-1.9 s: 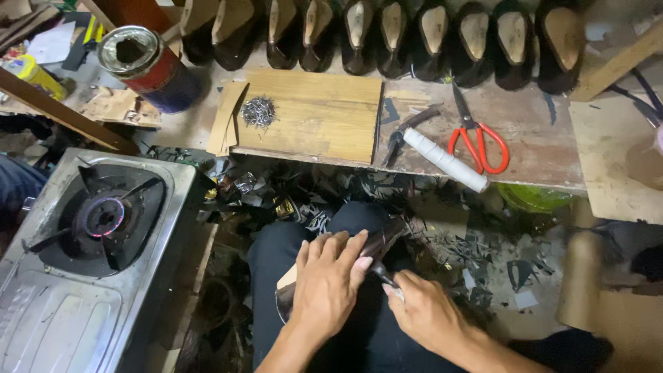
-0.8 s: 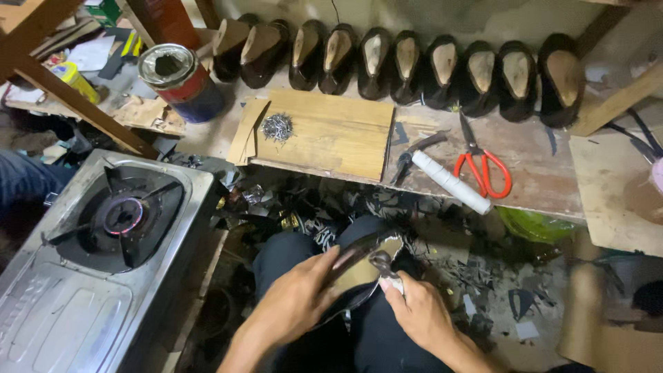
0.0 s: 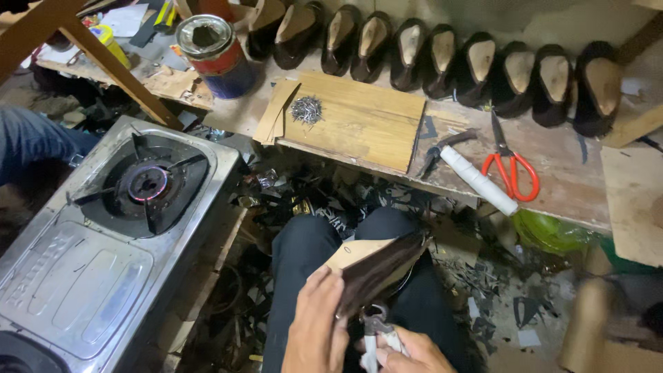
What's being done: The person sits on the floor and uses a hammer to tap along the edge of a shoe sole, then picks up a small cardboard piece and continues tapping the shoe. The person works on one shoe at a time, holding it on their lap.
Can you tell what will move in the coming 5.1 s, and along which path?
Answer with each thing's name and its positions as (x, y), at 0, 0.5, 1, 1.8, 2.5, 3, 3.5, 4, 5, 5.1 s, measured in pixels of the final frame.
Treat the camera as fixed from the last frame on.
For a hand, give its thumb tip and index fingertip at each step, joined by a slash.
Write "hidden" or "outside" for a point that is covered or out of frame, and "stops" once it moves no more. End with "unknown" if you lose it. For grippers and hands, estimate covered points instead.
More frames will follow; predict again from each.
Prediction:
cobbler's hammer pliers with white-wrapped handles: (377, 332) (372, 327) (376, 313) (421, 307) (437, 292) (400, 289) (398, 288) (402, 288) (409, 289) (409, 290)
left hand: (337, 320)/(339, 283) (332, 320)/(338, 288) (329, 310)/(333, 296) (327, 309)/(331, 294) (314, 311)/(324, 299) (309, 308)/(315, 293) (308, 306)/(314, 294) (312, 310)/(316, 295) (318, 309)/(321, 296) (318, 309)/(321, 295)
right hand: (382, 349)/(367, 341) (371, 341)/(356, 312) (384, 328)/(369, 300) (406, 310)/(403, 295) (428, 286)/(428, 288) (395, 297)/(401, 298) (392, 296)/(398, 297) (394, 295)/(401, 297) (400, 296)/(408, 296) (401, 297)/(409, 296)

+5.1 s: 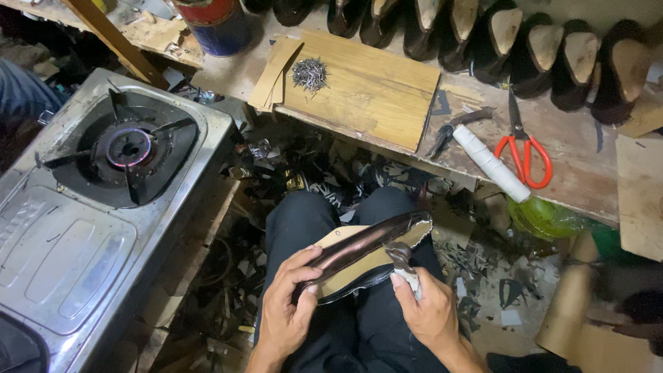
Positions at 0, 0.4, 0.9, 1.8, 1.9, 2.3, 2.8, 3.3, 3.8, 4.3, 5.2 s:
cobbler's hammer pliers with white-wrapped handles: (404, 270) (405, 269) (406, 269) (406, 269) (406, 269) (407, 268) (407, 269) (410, 270) (410, 270) (411, 270) (456, 294)
left hand: (312, 287)/(316, 274) (313, 288)/(317, 274) (313, 289)/(317, 274) (313, 288)/(317, 274) (313, 288)/(317, 274) (314, 288)/(317, 273) (314, 288)/(317, 273) (314, 288)/(318, 273) (315, 288)/(319, 274) (316, 289)/(319, 274) (308, 285)/(310, 261)
right hand: (396, 278)/(404, 277) (397, 277)/(405, 278) (397, 278)/(405, 279) (398, 278)/(407, 278) (398, 277)/(407, 278) (398, 278)/(407, 276) (398, 278)/(407, 278) (399, 279)/(409, 278) (400, 278)/(410, 277) (400, 279)/(412, 280) (443, 302)/(440, 286)

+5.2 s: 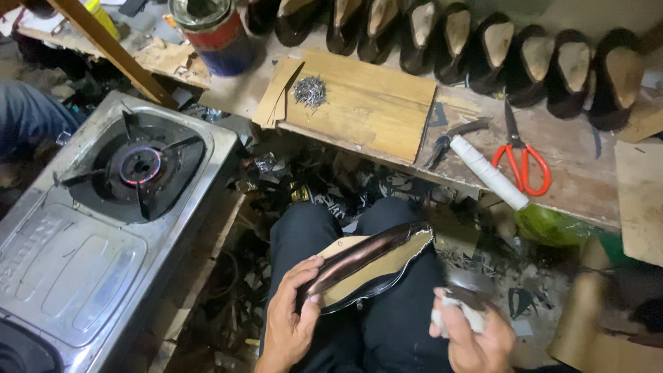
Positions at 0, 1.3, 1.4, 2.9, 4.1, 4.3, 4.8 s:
dark brown shoe on a wooden last: (365, 265) (360, 263) (364, 263) (364, 249) (359, 250) stops
cobbler's hammer pliers with white-wrapped handles: (461, 304) (429, 267) (427, 272) (380, 289) (382, 293) (397, 288) (405, 277)
left hand: (313, 296)/(315, 271) (394, 270)/(382, 231) (411, 254)/(395, 224) (346, 276)/(351, 239) (363, 265)/(367, 231) stops
right hand: (447, 312)/(444, 295) (426, 273)/(417, 261) (426, 275)/(418, 260) (386, 303)/(375, 281) (384, 305)/(379, 289) (399, 300)/(385, 285) (406, 294)/(404, 265)

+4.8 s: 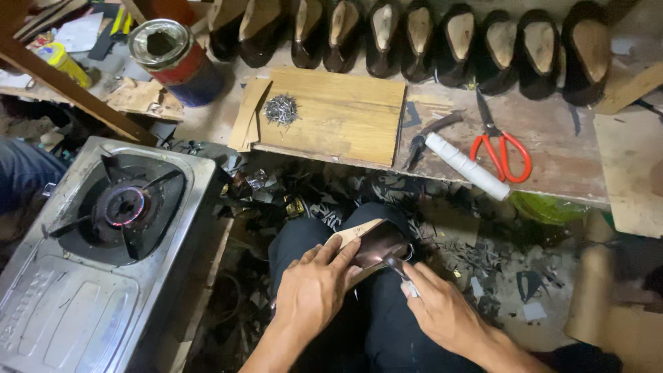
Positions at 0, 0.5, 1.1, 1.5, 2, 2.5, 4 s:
cobbler's hammer pliers with white-wrapped handles: (404, 280) (424, 294) (400, 289) (381, 287) (358, 323) (360, 315) (384, 300)
left hand: (357, 270)/(354, 240) (353, 269)/(347, 237) (348, 278)/(348, 234) (302, 282)/(307, 260) (318, 304)/(311, 275) (315, 301)/(313, 276) (332, 301)/(332, 261)
right hand: (408, 297)/(401, 267) (417, 305)/(413, 278) (390, 298)/(395, 289) (382, 296)/(392, 295) (364, 340)/(352, 336) (358, 324)/(348, 298) (381, 311)/(386, 307)

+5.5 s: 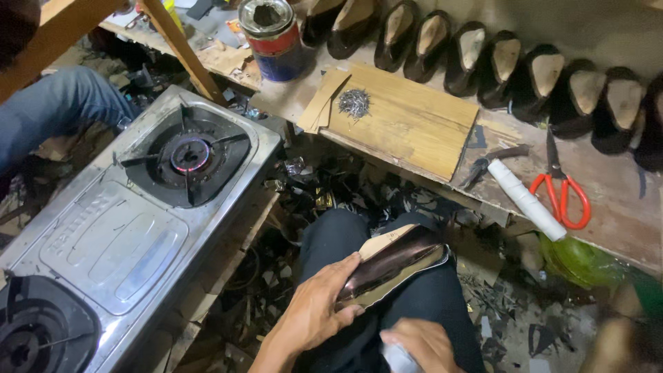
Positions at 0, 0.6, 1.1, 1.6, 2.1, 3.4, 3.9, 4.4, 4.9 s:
dark brown shoe on a wooden last: (385, 267) (386, 269) (387, 266) (386, 266) (384, 264) (382, 265) (380, 267) (401, 257) (381, 328)
cobbler's hammer pliers with white-wrapped handles: (399, 355) (399, 354) (403, 304) (388, 310) (388, 307) (458, 357) (425, 309) (421, 307) (429, 300)
left hand: (357, 313)/(356, 254) (355, 319)/(355, 256) (356, 298)/(349, 259) (353, 296)/(348, 262) (351, 293)/(348, 262) (350, 292)/(347, 262) (347, 292)/(345, 260) (424, 259)/(429, 218) (384, 280)/(371, 239)
right hand: (378, 335)/(384, 325) (385, 337)/(390, 329) (399, 312)/(413, 318) (389, 319)/(397, 313) (389, 314)/(395, 312) (423, 327)/(422, 322) (416, 316)/(412, 312) (413, 312)/(412, 302) (420, 305)/(417, 296)

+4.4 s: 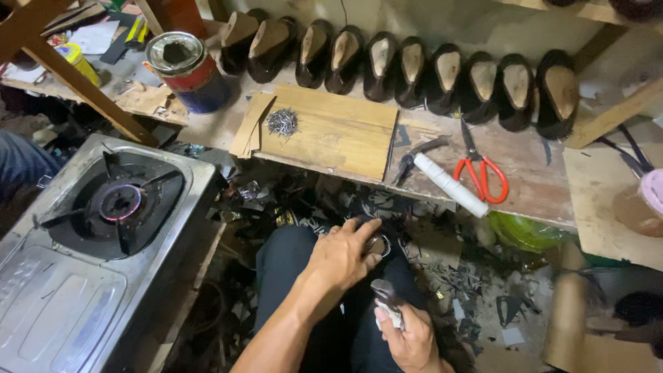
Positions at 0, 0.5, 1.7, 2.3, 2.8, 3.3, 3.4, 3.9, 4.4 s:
dark brown shoe on a wooden last: (357, 261) (349, 336) (348, 335) (349, 333) (348, 335) stops
cobbler's hammer pliers with white-wrapped handles: (388, 306) (394, 298) (384, 317) (384, 318) (378, 314) stops
left hand: (379, 258)/(377, 218) (344, 288)/(327, 250) (338, 295)/(326, 262) (339, 294)/(328, 260) (335, 292)/(325, 259) stops
right hand: (381, 312)/(380, 302) (386, 304)/(383, 296) (378, 322)/(381, 312) (377, 322)/(385, 321) (372, 318)/(379, 313) stops

